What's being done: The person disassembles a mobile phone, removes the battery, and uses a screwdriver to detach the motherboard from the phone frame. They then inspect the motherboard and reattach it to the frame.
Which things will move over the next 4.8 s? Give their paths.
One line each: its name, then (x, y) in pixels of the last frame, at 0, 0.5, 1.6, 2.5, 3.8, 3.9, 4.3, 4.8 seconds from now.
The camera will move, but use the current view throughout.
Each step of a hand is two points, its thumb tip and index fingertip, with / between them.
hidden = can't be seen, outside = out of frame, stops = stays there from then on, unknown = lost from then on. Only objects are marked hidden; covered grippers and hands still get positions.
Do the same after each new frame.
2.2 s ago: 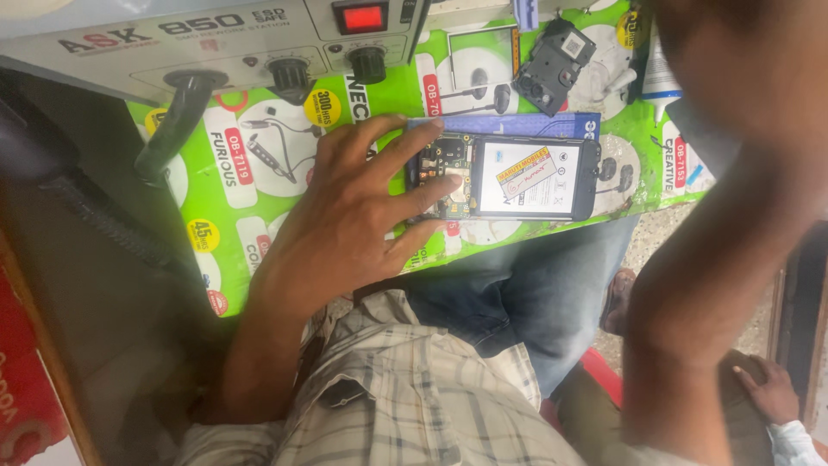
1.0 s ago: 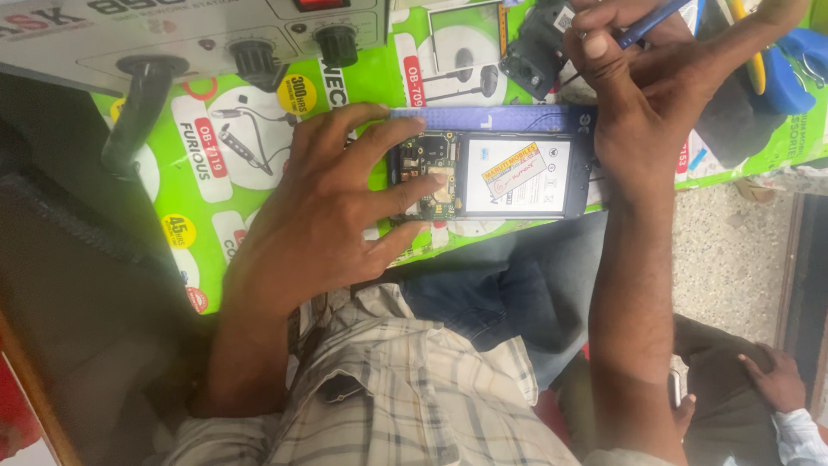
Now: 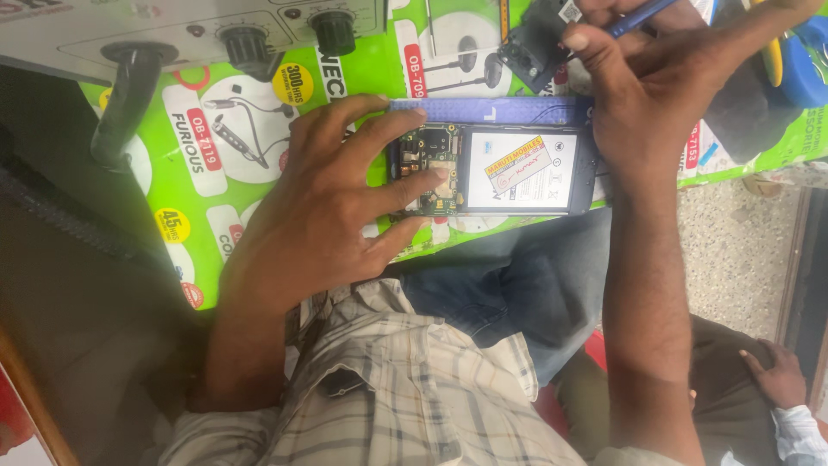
blue precision screwdriver: (624, 26) (635, 9) (625, 56) (490, 96) (494, 108) stops
black plastic motherboard cover: (537, 41) (537, 35) (495, 64) stops
opened smartphone: (495, 170) (495, 169) (490, 173) (467, 186) stops
left hand: (417, 227)/(437, 180) (417, 230)/(436, 182) (422, 233)/(430, 185) (415, 224)/(417, 202) (417, 236)/(430, 212) (417, 238)/(435, 212) (421, 231)/(435, 216) (418, 236)/(435, 218)
right hand: (602, 29)/outside (612, 14)/outside (654, 14)/outside (436, 129)/(551, 35) (434, 129)/(567, 38) (436, 130)/(571, 42) (449, 139)/(578, 46) (442, 126)/(582, 39)

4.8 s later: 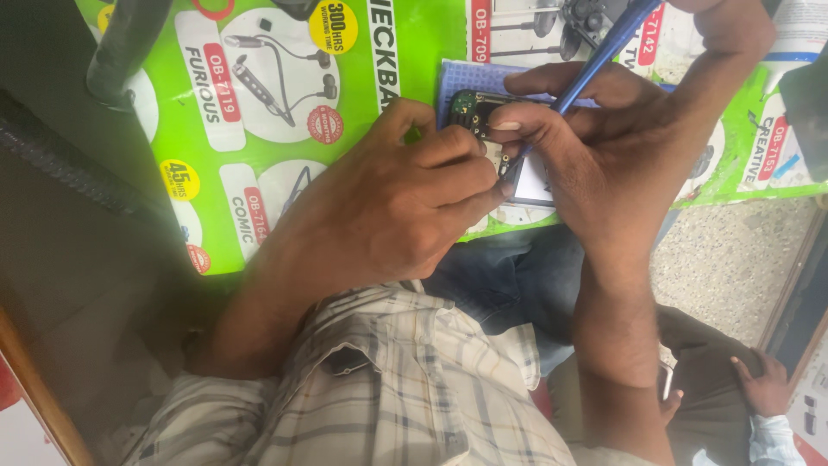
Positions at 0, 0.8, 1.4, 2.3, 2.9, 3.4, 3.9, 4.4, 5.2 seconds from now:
blue precision screwdriver: (586, 75) (582, 74) (579, 73) (612, 89) (618, 109) (593, 198) (589, 201) (592, 210) (584, 216)
opened smartphone: (533, 168) (532, 168) (527, 167) (536, 165) (530, 165) (557, 148) stops
left hand: (465, 215)/(490, 198) (469, 211)/(472, 202) (459, 216)/(481, 202) (474, 215)/(477, 199) (468, 214)/(471, 204) (467, 216)/(472, 202) (466, 207)/(475, 195) (465, 208)/(477, 194) (463, 208)/(481, 192)
right hand: (520, 88)/(703, 1) (526, 103)/(692, 21) (519, 105)/outside (543, 93)/(746, 27) (543, 112)/(725, 71) (587, 209)/(584, 144) (567, 230)/(579, 174) (558, 216)/(587, 193) (573, 214)/(635, 184)

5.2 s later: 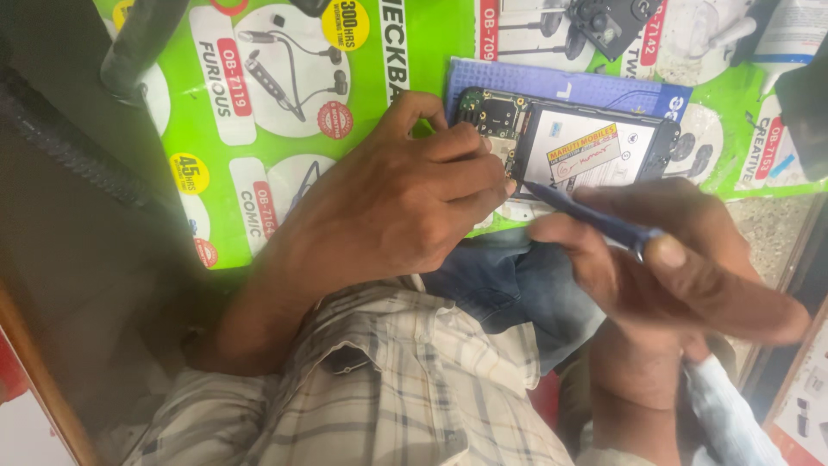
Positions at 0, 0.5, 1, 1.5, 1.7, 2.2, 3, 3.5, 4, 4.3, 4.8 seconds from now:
black plastic motherboard cover: (611, 18) (611, 18) (611, 18) (611, 18) (611, 18) (611, 18) (628, 3) outside outside (611, 3) (613, 5)
opened smartphone: (564, 146) (564, 147) (561, 148) (564, 149) (566, 148) (565, 154) (559, 153) (557, 153) (555, 153) stops
left hand: (469, 208)/(488, 192) (465, 206)/(485, 194) (473, 211)/(490, 190) (475, 204)/(499, 173) (476, 200)/(498, 171) (481, 214)/(505, 175) (483, 207)/(512, 172) (478, 211)/(508, 169) (478, 214)/(506, 173) (475, 217)/(516, 84) (477, 212)/(493, 96)
right hand: (578, 214)/(642, 184) (565, 222)/(691, 221) (570, 227)/(690, 216) (570, 218)/(640, 206) (561, 207)/(579, 199) (572, 190)/(715, 198) (627, 88)/(686, 14) (644, 60)/outside (629, 70)/outside (629, 75)/outside (625, 64)/outside

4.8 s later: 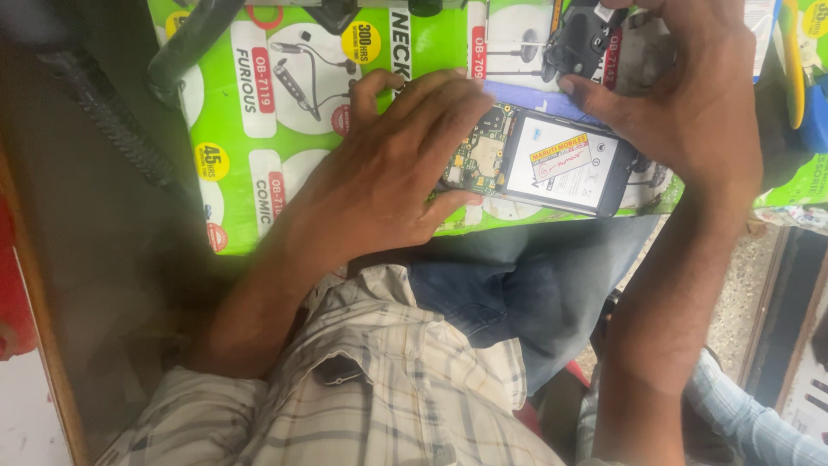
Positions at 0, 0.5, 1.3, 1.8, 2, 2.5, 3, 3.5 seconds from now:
black plastic motherboard cover: (581, 41) (586, 49) (599, 125) (675, 153) (676, 131) (784, 141) (752, 185) (759, 178)
opened smartphone: (533, 158) (538, 158) (540, 160) (538, 163) (534, 164) (510, 171) (513, 197) (538, 185)
left hand: (469, 205)/(484, 98) (472, 213)/(464, 151) (473, 211)/(485, 93) (466, 212)/(490, 116) (478, 217)/(488, 124) (476, 213)/(470, 172) (475, 192)/(491, 155) (361, 190)/(420, 175)
right hand: (592, 89)/(629, 31) (602, 101)/(636, 52) (579, 180)/(644, 116) (641, 198)/(712, 171) (654, 198)/(729, 159) (820, 216)/(764, 125) (694, 217)/outside (702, 206)/outside

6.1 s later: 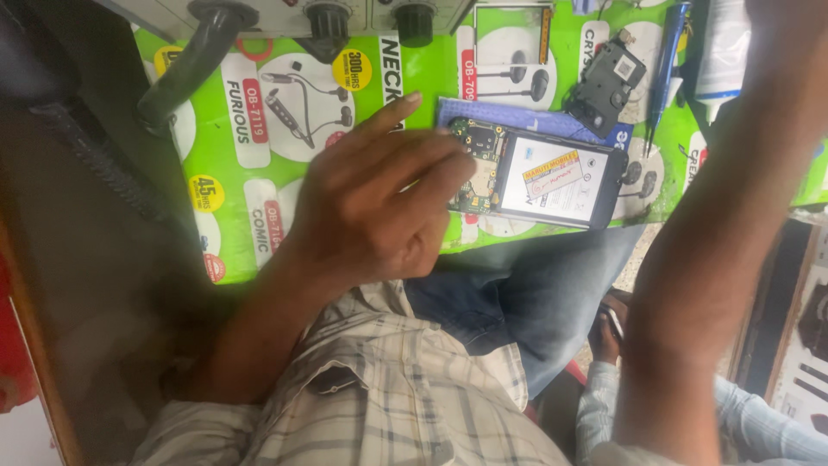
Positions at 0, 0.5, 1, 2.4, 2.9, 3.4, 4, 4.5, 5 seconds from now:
black plastic motherboard cover: (605, 87) (605, 87) (605, 87) (605, 87) (605, 87) (605, 87) (614, 86) (632, 89) (664, 109)
left hand: (431, 180)/(462, 165) (464, 231)/(473, 147) (461, 210)/(468, 147) (469, 224)/(479, 160) (467, 222)/(486, 147) (468, 224)/(482, 153) (483, 204)/(475, 142) (482, 187)/(473, 154) (476, 157)/(463, 121)

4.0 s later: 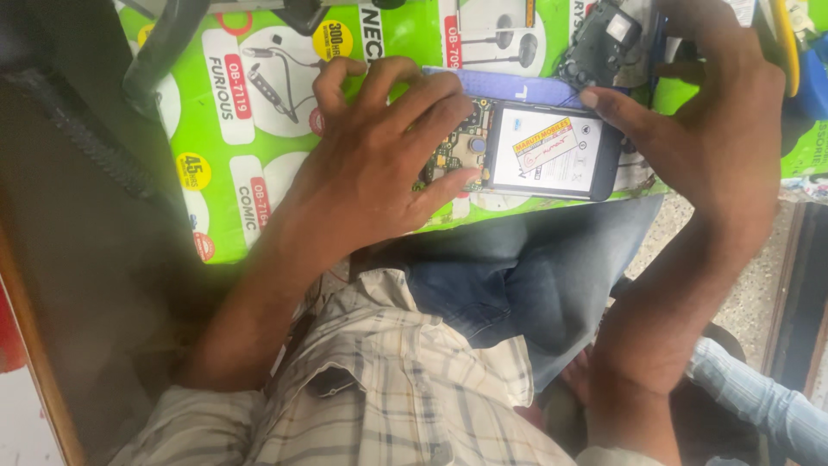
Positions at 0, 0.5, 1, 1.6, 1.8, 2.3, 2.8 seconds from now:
black plastic motherboard cover: (600, 48) (619, 48) (655, 68) (600, 52) stops
opened smartphone: (520, 148) (520, 153) (527, 145) (513, 135) (513, 135) (513, 131) (509, 126)
left hand: (469, 178)/(455, 113) (467, 160)/(455, 126) (452, 124)/(435, 86) (410, 109)/(393, 89) (405, 104)/(394, 94) (427, 117)/(413, 92) (440, 128)/(420, 84)
right hand: (601, 103)/(662, 29) (606, 107)/(723, 27) (632, 127)/(740, 62) (650, 7)/outside (644, 21)/(653, 15) (552, 153)/(572, 123) (554, 157)/(571, 146)

